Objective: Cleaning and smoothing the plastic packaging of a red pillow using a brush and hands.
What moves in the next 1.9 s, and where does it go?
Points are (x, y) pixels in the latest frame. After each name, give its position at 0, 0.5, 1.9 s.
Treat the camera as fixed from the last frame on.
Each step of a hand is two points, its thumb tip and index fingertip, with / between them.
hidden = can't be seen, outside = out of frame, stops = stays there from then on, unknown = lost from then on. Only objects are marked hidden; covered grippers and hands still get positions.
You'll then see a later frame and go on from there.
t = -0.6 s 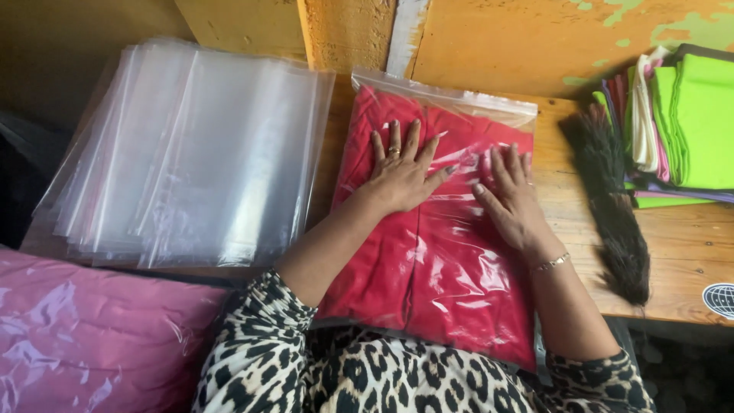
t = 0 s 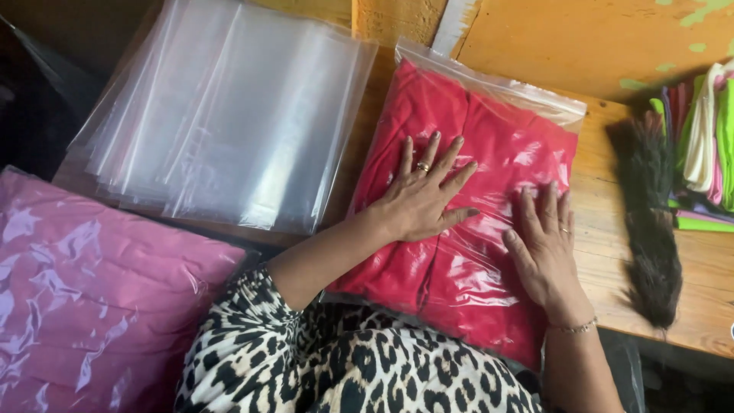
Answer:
red pillow in clear plastic bag: (461, 206) (461, 206) (476, 197)
left hand: (478, 215)/(476, 163) (444, 228)/(448, 178) (419, 176)/(403, 154)
right hand: (503, 233)/(523, 191) (519, 264)/(547, 221) (563, 267)/(574, 254)

